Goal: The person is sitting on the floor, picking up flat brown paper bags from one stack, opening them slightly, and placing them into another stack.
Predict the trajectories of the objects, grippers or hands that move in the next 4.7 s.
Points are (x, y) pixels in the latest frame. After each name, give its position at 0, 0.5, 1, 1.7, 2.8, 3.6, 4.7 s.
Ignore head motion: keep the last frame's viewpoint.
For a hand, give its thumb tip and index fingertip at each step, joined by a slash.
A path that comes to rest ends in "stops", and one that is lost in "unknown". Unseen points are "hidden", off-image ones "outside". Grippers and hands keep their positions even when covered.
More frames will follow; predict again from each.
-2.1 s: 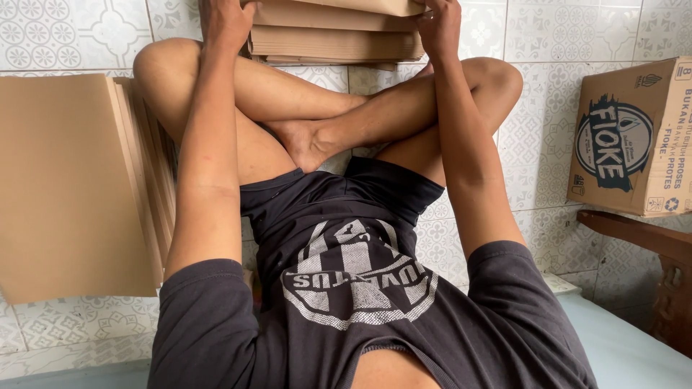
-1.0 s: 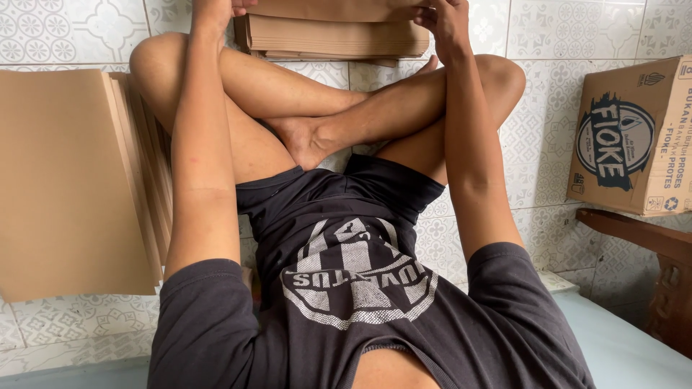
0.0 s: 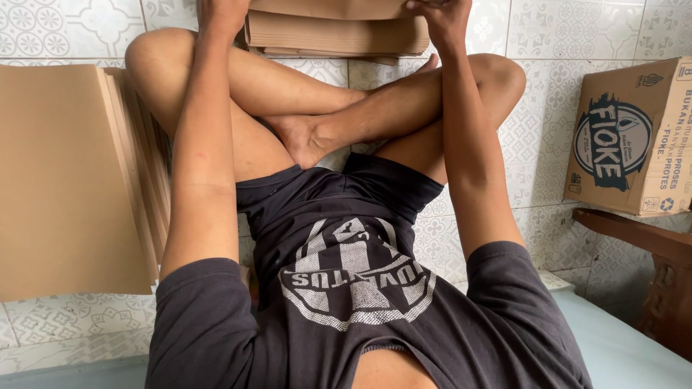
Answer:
flat brown paper bag: (333, 8) (331, 18) (331, 28) (338, 14) (331, 14) (331, 10) outside
right hand: (409, 3)/outside (398, 10)/outside (416, 4)/outside outside (426, 9)/(425, 13) (405, 30)/outside (276, 14)/outside

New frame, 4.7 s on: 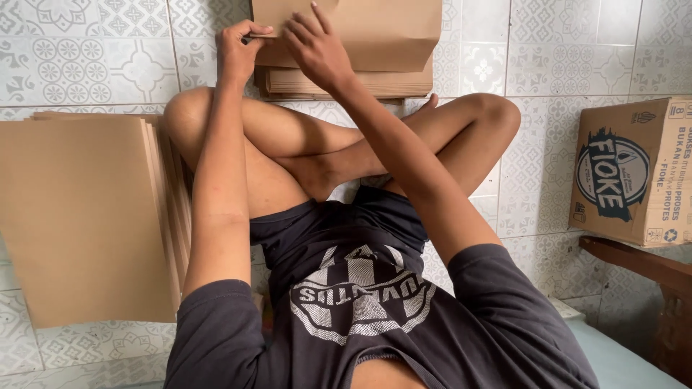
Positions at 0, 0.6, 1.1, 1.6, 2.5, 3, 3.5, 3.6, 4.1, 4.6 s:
flat brown paper bag: (348, 27) (335, 30) (334, 30) (339, 29) (338, 33) (339, 31) (336, 35) (335, 34) (353, 33) (341, 33)
left hand: (268, 40)/(270, 31) (265, 37)/(265, 33) (260, 34)/(257, 23) (261, 35)/(263, 21) (263, 35)/(260, 27) (267, 33)/(259, 31) (268, 32)/(272, 35) (267, 35)/(272, 37) (272, 38)/(272, 41) (266, 35)/(266, 38)
right hand: (290, 42)/(288, 28) (362, 42)/(364, 39) (402, 53)/(410, 18) (408, 44)/(415, 23) (402, 50)/(410, 27) (408, 40)/(413, 38) (373, 54)/(373, 29) (370, 48)/(367, 30) (319, 42)/(315, 33) (396, 42)/(400, 46)

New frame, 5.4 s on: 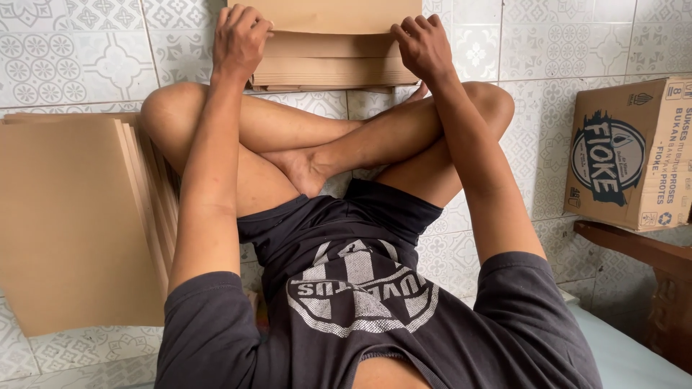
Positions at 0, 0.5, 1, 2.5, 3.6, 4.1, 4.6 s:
left hand: (266, 26)/(269, 26) (277, 36)/(273, 43) (269, 36)/(277, 39) (367, 73)/(355, 40) (242, 38)/(242, 36) (233, 43)/(233, 42) (227, 42)/(228, 42)
right hand: (402, 30)/(395, 29) (379, 45)/(383, 36) (376, 41)/(368, 32) (363, 75)/(363, 36) (355, 85)/(361, 30) (238, 81)/(242, 38) (372, 78)/(384, 40)

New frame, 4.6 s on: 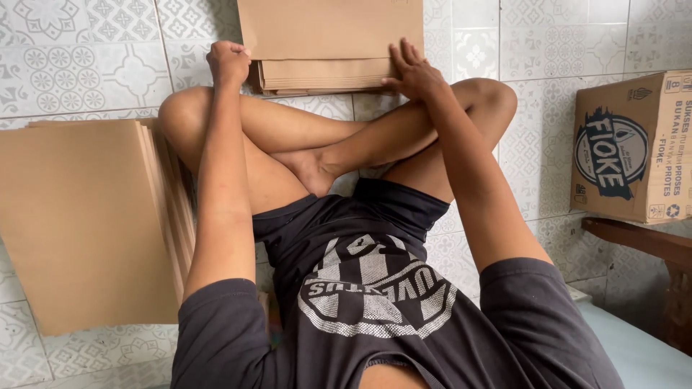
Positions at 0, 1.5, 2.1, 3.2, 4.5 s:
flat brown paper bag: (330, 27) (335, 21) (343, 74) (340, 15) (339, 14)
left hand: (243, 52)/(244, 52) (249, 52)/(249, 36) (240, 31)/(246, 20) outside (307, 49)/(315, 34)
right hand: (381, 79)/(392, 43) (413, 44)/(418, 41) (434, 30)/(421, 22) (383, 4)/outside (377, 51)/(378, 33)

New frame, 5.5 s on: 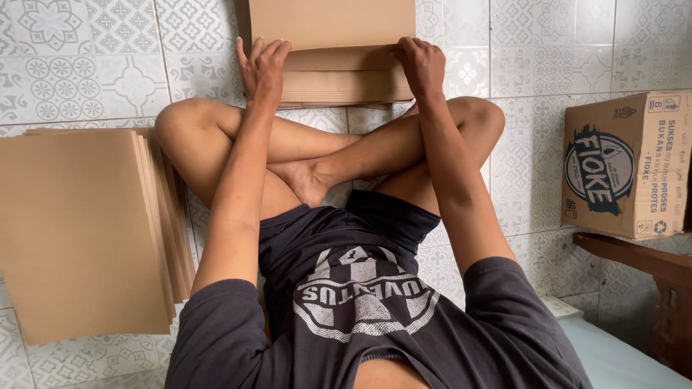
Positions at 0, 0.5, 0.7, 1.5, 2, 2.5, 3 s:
right hand: (395, 51)/(402, 53) (425, 51)/(427, 12) (379, 58)/(387, 31) (389, 47)/(390, 41) (406, 44)/(398, 37) (328, 61)/(318, 45) (399, 49)/(399, 44)

